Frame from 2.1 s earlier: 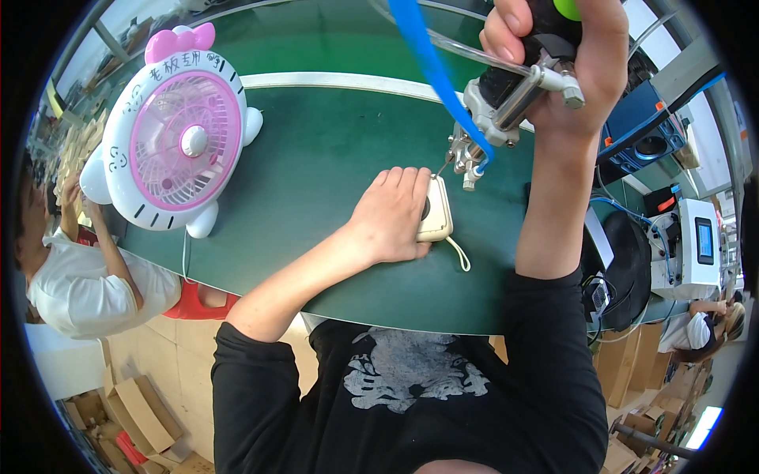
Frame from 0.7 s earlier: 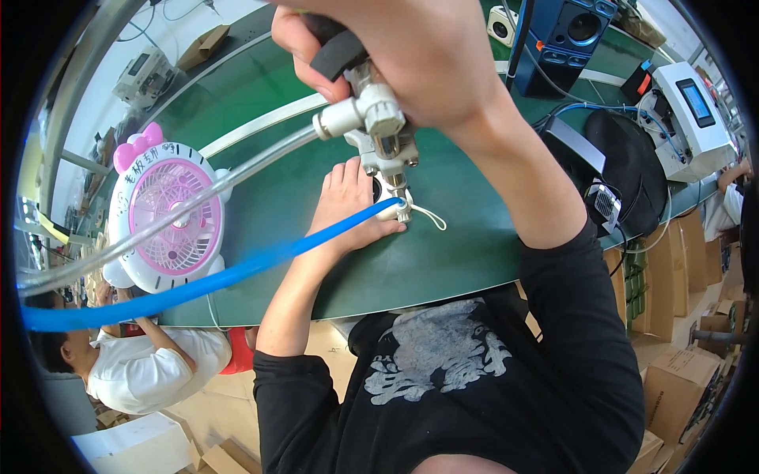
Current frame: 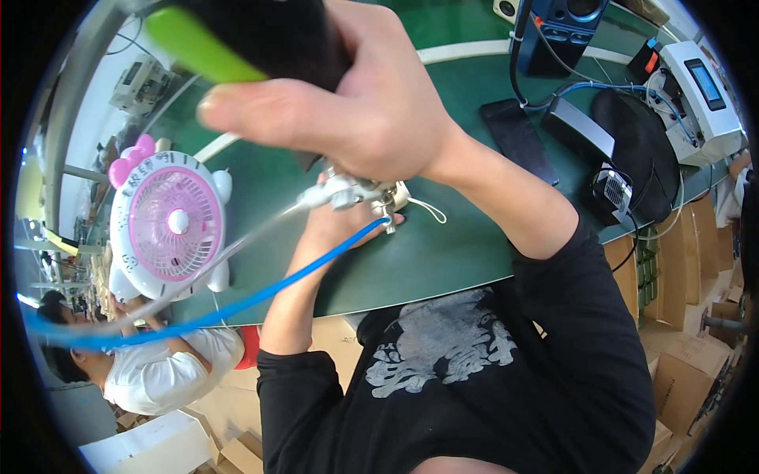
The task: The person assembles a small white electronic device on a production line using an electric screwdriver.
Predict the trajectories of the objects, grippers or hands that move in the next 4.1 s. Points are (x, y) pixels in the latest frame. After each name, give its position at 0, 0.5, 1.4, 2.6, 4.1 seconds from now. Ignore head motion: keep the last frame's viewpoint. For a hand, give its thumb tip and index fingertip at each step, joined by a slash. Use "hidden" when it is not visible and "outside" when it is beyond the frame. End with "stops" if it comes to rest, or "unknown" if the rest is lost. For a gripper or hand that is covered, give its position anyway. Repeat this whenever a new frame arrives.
black and green electric screwdriver: (314, 107) (296, 61) (326, 112) (297, 95) (313, 127)
small white speaker with strap: (385, 192) (378, 181) (388, 201) (375, 179) (383, 188)
left hand: (400, 223)/(382, 182) (400, 218)/(360, 147) (405, 222)/(387, 192) (382, 209)/(359, 141) (395, 222)/(379, 177)
right hand: (205, 136)/(238, 91) outside/(198, 35) (218, 146)/(257, 98) (118, 22)/(182, 53) (277, 31)/outside

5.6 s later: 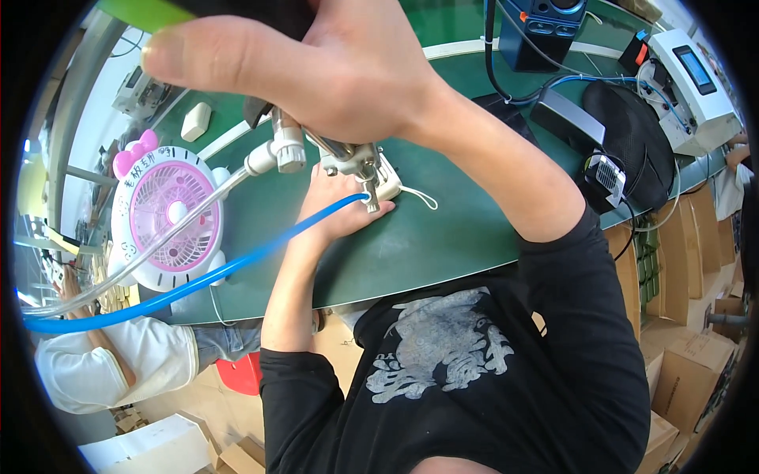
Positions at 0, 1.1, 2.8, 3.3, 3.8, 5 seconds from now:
black and green electric screwdriver: (285, 77) (286, 106) (359, 2) (332, 18) (340, 3) (230, 26)
small white speaker with strap: (376, 178) (383, 186) (373, 214) (358, 204) (361, 181) (379, 160)
left hand: (387, 210)/(369, 174) (385, 210)/(372, 179) (381, 253)/(345, 167) (376, 247)/(346, 165) (379, 218)/(349, 144) (383, 199)/(350, 141)
right hand: (173, 25)/(202, 7) (199, 99)/(203, 40) outside outside outside outside

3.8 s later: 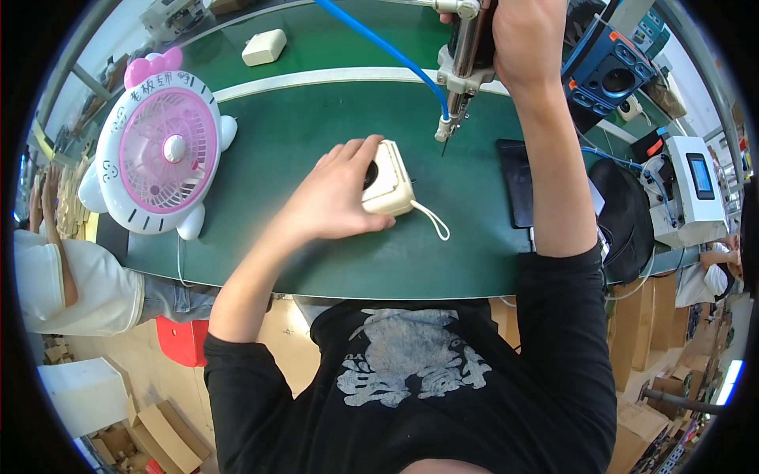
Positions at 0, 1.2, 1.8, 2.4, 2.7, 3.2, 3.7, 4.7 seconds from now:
black and green electric screwdriver: (480, 18) outside outside outside outside outside (345, 26) (357, 61)
small white speaker with strap: (382, 180) (400, 165) (401, 165) (402, 165) (401, 165) (401, 166) stops
left hand: (388, 221)/(381, 140) (393, 203)/(377, 137) unknown

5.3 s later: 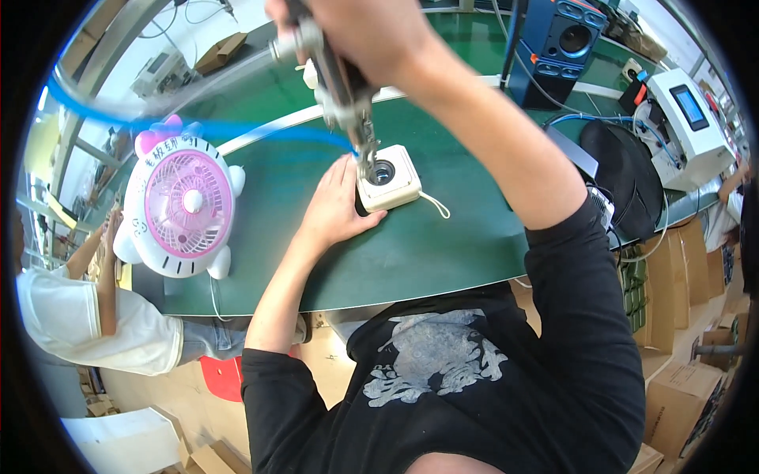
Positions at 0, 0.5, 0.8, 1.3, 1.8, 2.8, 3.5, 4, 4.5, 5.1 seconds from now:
black and green electric screwdriver: (326, 41) (424, 17) (392, 23) (373, 10) (366, 13) (384, 9) (377, 8) (378, 10) outside (312, 14)
small white speaker with strap: (387, 179) (385, 165) (315, 163) (295, 156) (312, 167) outside hidden hidden hidden hidden
small white speaker with strap: (312, 73) (312, 73) (312, 73) (312, 73) (312, 73) (312, 73) (312, 73) (312, 73) (312, 73) (386, 58)
left hand: (383, 216)/(361, 158) (404, 206)/(382, 141) (375, 230)/(345, 146) (351, 218)/(312, 157) (355, 209)/(296, 169) (201, 37)/(155, 23) unknown
right hand: outside/(264, 2) outside outside outside/(342, 9) (325, 28)/(332, 13) (341, 19)/(351, 8) (337, 21)/(349, 8) (338, 21)/(353, 10) (327, 6)/outside (291, 26)/(333, 18)

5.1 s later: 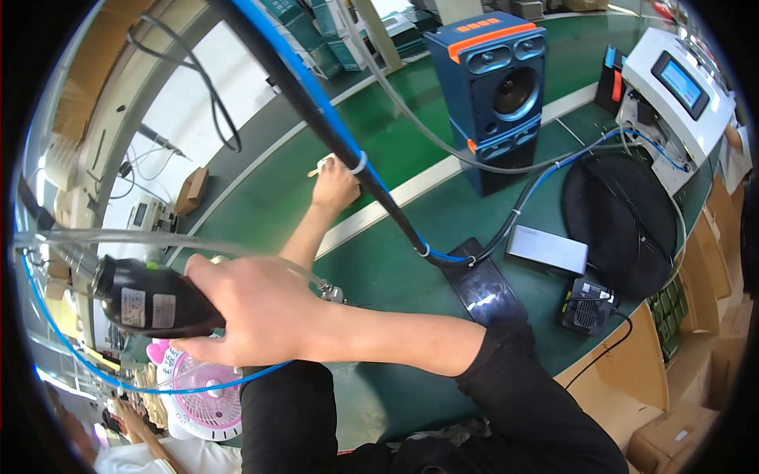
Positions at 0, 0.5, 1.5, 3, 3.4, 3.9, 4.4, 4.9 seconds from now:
black and green electric screwdriver: (196, 306) (225, 271) (214, 352) (217, 390) (238, 470) (260, 420) (248, 403) (204, 403)
small white speaker with strap: (334, 171) (337, 160) (345, 361) (356, 360) (363, 359) (364, 366) (362, 363) (347, 367)
left hand: (356, 184)/(353, 157) (349, 176)/(339, 145) (348, 344)/(347, 324) (385, 363)/(344, 317) (385, 364)/(351, 328) (388, 376)/(365, 335) (385, 359)/(353, 315) (373, 369)/(335, 318)
right hand: (188, 340)/(216, 287) (210, 315)/(221, 268) (112, 327)/(154, 311) (112, 396)/(149, 377) outside/(187, 449) (211, 435)/(209, 400) (171, 412)/(191, 379) (122, 397)/(156, 376)

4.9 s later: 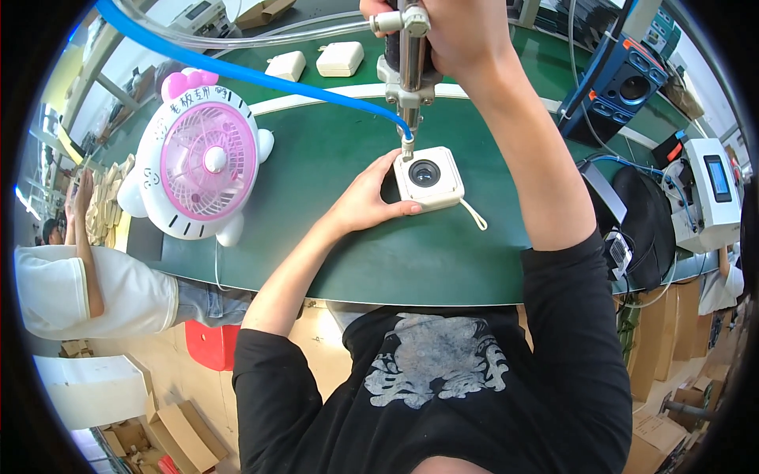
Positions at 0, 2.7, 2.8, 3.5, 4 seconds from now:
black and green electric screwdriver: (412, 24) hidden (394, 52) (381, 62) (397, 37)
left hand: (421, 212)/(400, 148) (422, 206)/(395, 146) (427, 217)/(403, 149) (428, 215)/(407, 149) (399, 174)/(393, 158)

